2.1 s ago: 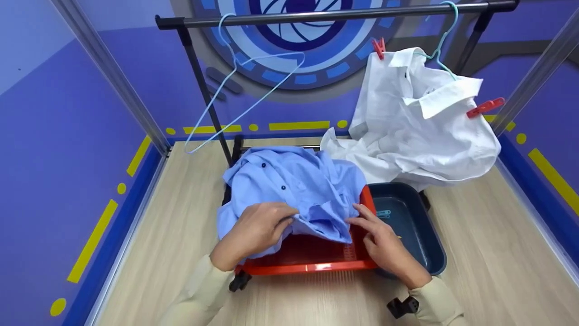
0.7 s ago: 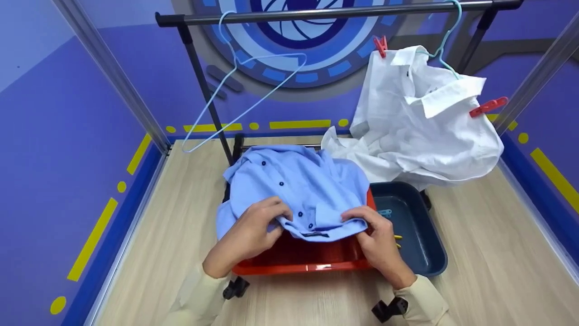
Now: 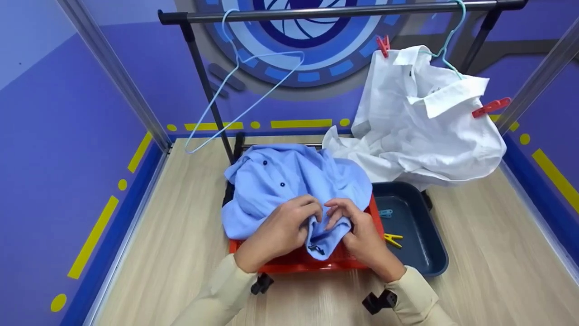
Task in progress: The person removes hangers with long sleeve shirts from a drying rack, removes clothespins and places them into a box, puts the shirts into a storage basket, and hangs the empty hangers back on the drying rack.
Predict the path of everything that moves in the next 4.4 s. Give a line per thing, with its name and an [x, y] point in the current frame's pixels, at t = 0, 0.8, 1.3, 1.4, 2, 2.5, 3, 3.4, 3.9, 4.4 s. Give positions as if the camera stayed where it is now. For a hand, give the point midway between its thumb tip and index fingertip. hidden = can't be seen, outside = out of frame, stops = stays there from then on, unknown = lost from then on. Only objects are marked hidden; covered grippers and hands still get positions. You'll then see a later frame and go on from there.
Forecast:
red plastic storage basket: [303, 254] [303, 254] [303, 254] [303, 254] [303, 254] [303, 254] [303, 254] [303, 254] [323, 234] [321, 236]
left hand: [313, 222] [319, 213] [315, 227] [314, 226] [324, 228] [332, 216] [325, 213] [310, 215] [306, 214] [313, 216]
right hand: [337, 218] [323, 219] [327, 217] [327, 216] [331, 211] [330, 210] [327, 212] [347, 209] [371, 214] [370, 222]

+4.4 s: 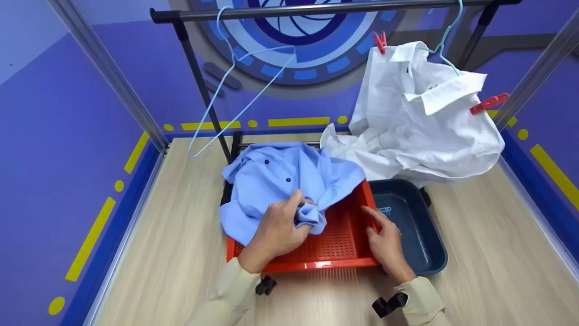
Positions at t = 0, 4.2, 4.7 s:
light blue long sleeve shirt: [286, 183] [322, 197] [318, 184]
red plastic storage basket: [318, 236] [299, 228] [299, 228]
left hand: [311, 215] [289, 221] [250, 198]
right hand: [368, 220] [350, 168] [367, 168]

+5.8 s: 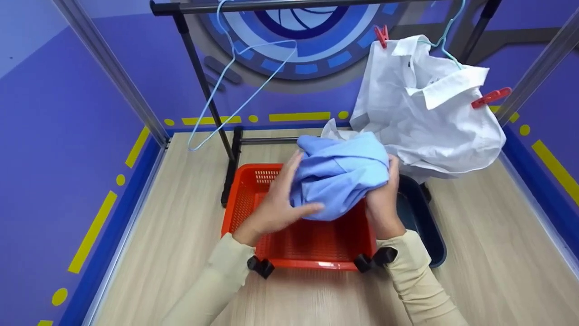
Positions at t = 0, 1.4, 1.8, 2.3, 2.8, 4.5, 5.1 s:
light blue long sleeve shirt: [340, 175] [343, 164] [344, 165] [341, 154] [326, 136] [282, 199] [296, 206]
red plastic storage basket: [301, 229] [301, 229] [301, 229] [301, 229] [294, 216] [302, 214] [301, 212]
left hand: [314, 178] [346, 173] [345, 171] [338, 158] [324, 144] [260, 191] [288, 196]
right hand: [377, 162] [363, 163] [369, 175] [365, 197] [364, 210] [367, 204] [366, 204]

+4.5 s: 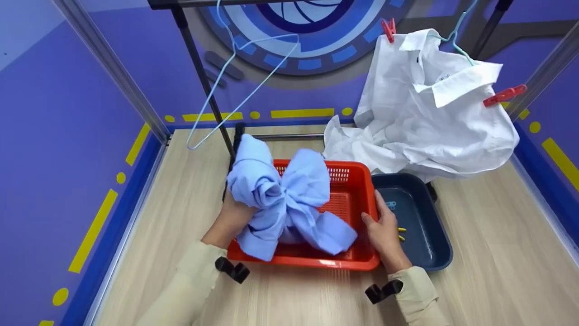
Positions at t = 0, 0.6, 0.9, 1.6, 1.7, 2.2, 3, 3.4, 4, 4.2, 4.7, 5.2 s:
light blue long sleeve shirt: [285, 199] [299, 206] [316, 207] [313, 218] [315, 217] [305, 217] stops
left hand: [263, 191] [291, 196] [304, 193] [315, 210] [317, 211] [290, 224] [301, 227] [299, 227] [304, 222] [305, 215] [303, 208] [300, 226]
right hand: [372, 204] [371, 204] [372, 204] [372, 204] [372, 204] [371, 201] [370, 198] [371, 197] [410, 183] [424, 178] [465, 165] [525, 138]

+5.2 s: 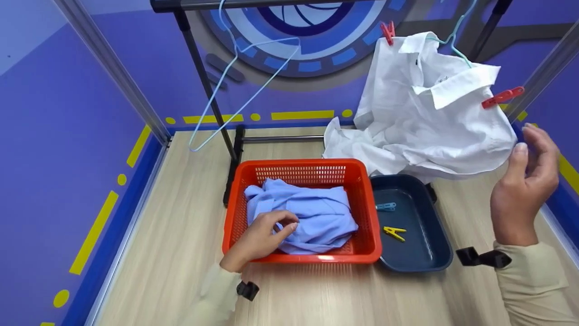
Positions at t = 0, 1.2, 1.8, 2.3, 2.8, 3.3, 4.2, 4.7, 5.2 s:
white shirt pinned on a hanger: [433, 112] [424, 113] [422, 113] [421, 112] [424, 106] [421, 106] [412, 111] [404, 119] [394, 126]
right hand: [523, 139] [489, 124] [483, 122] [484, 118] [486, 117] [486, 116] [474, 126] [469, 140] [458, 146]

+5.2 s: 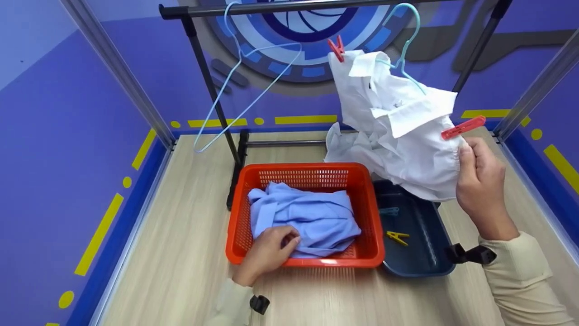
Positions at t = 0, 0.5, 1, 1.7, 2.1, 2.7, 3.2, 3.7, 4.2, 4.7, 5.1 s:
white shirt pinned on a hanger: [396, 130] [383, 138] [373, 144] [356, 149] [344, 153] [334, 163] [331, 174] [333, 175] [334, 178] stops
left hand: [304, 242] [304, 242] [304, 242] [304, 241] [303, 241] [303, 240] [301, 235] [286, 204] [293, 182] [305, 186] [304, 187]
right hand: [460, 150] [447, 158] [431, 167] [407, 183] [398, 192] [388, 207] [383, 214] [381, 218] [377, 220] stops

